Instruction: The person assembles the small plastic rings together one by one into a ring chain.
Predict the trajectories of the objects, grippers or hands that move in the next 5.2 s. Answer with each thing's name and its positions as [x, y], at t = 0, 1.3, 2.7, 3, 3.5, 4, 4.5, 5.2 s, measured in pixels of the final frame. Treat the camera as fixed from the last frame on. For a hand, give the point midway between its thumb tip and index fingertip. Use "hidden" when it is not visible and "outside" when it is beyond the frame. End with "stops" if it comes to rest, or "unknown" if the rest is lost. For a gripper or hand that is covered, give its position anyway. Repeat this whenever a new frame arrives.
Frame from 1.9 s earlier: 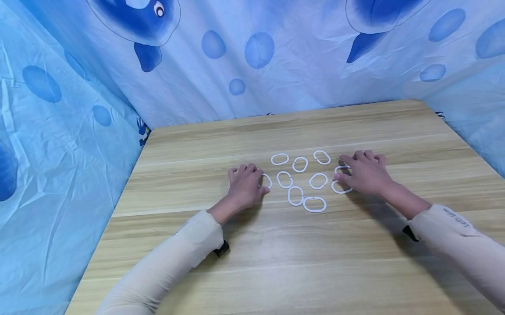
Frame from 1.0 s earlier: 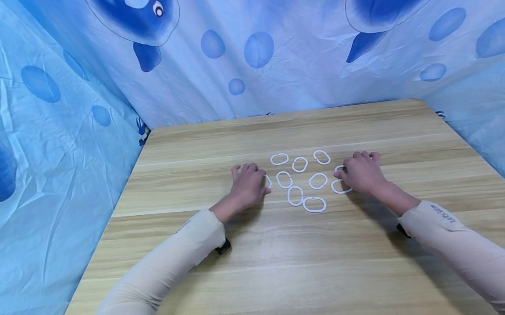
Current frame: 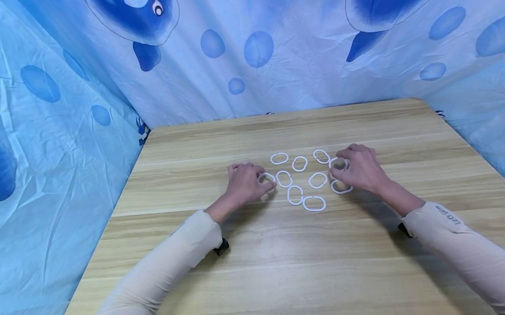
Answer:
white plastic ring: [267, 180] [273, 166] [278, 161] [278, 161] [280, 161] [279, 165] [279, 164] [274, 177]
white plastic ring: [339, 164] [312, 151] [288, 156] [287, 156] [284, 159] [284, 159] [284, 159] [283, 165]
left hand: [267, 180] [268, 163] [271, 158] [271, 158] [274, 157] [267, 158] [269, 155] [272, 164]
right hand: [331, 163] [309, 148] [288, 156] [286, 157] [283, 159] [282, 158] [281, 159] [281, 162]

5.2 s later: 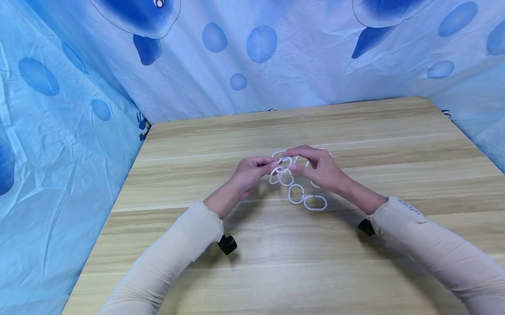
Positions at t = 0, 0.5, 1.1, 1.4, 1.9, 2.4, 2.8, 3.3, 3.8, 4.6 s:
white plastic ring: [323, 155] [323, 155] [323, 155] [323, 155] [323, 155] [324, 156] [327, 155] [325, 155] [311, 153] [299, 158]
right hand: [284, 161] [306, 146] [318, 148] [319, 149] [319, 154] [318, 157] [320, 156] [319, 156] [305, 153] [293, 157]

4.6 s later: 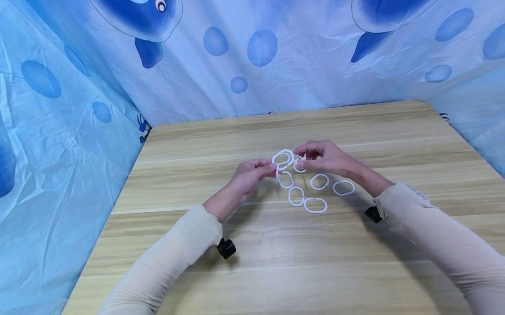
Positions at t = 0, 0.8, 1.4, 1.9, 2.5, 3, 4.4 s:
white plastic ring: [282, 158] [279, 156] [280, 159] [280, 159] [284, 167] [283, 175] [279, 180]
white plastic ring: [299, 160] [290, 164] [291, 160] [290, 160] [286, 164] [284, 166] [281, 166]
right hand: [293, 159] [285, 165] [285, 160] [284, 160] [280, 166] [280, 165] [333, 170]

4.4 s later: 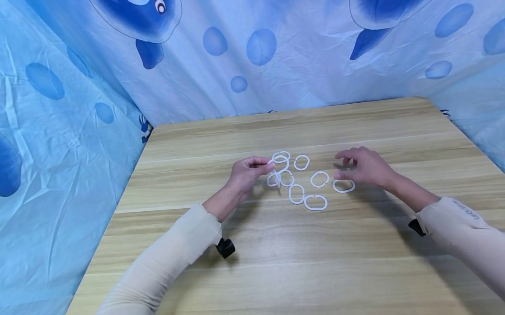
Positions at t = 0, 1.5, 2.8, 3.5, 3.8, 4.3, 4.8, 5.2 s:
white plastic ring: [280, 164] [282, 166] [284, 166] [285, 167] [287, 168] [286, 169] [285, 172] [283, 174]
white plastic ring: [343, 186] [341, 183] [313, 162] [292, 164] [289, 165] [288, 166] [289, 168] [287, 162]
right hand: [333, 168] [335, 184] [306, 163] [284, 166] [282, 168] [281, 168] [282, 172] [279, 166]

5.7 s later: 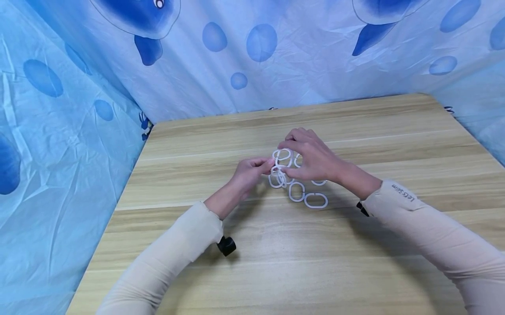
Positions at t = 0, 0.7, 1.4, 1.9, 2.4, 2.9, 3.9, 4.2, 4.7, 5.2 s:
white plastic ring: [283, 158] [279, 152] [277, 154] [277, 154] [276, 154] [279, 155] [280, 158] [281, 158] [286, 162] [288, 167]
white plastic ring: [320, 179] [320, 179] [320, 179] [320, 179] [320, 177] [320, 177] [312, 159] [308, 154] [297, 146] [283, 152]
right hand: [277, 160] [283, 152] [307, 164] [311, 171] [314, 178] [315, 179] [306, 159] [305, 153] [293, 146] [279, 150]

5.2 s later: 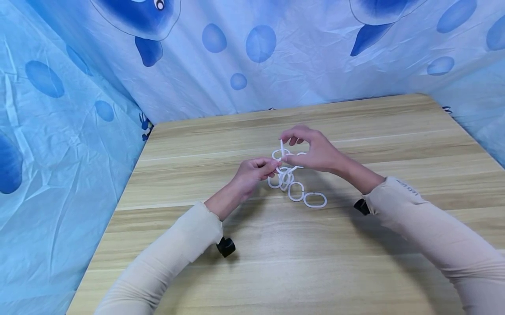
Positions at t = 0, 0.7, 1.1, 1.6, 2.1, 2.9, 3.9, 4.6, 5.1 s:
white plastic ring: [287, 166] [287, 169] [284, 172] [280, 167] [280, 169] [275, 164] stops
white plastic ring: [282, 151] [281, 155] [281, 158] [279, 160] [276, 161] [273, 153] stops
left hand: [275, 164] [274, 166] [275, 165] [271, 159] [273, 160] [265, 158] stops
right hand: [278, 149] [275, 157] [277, 159] [274, 161] [272, 163] [291, 145] [295, 158] stops

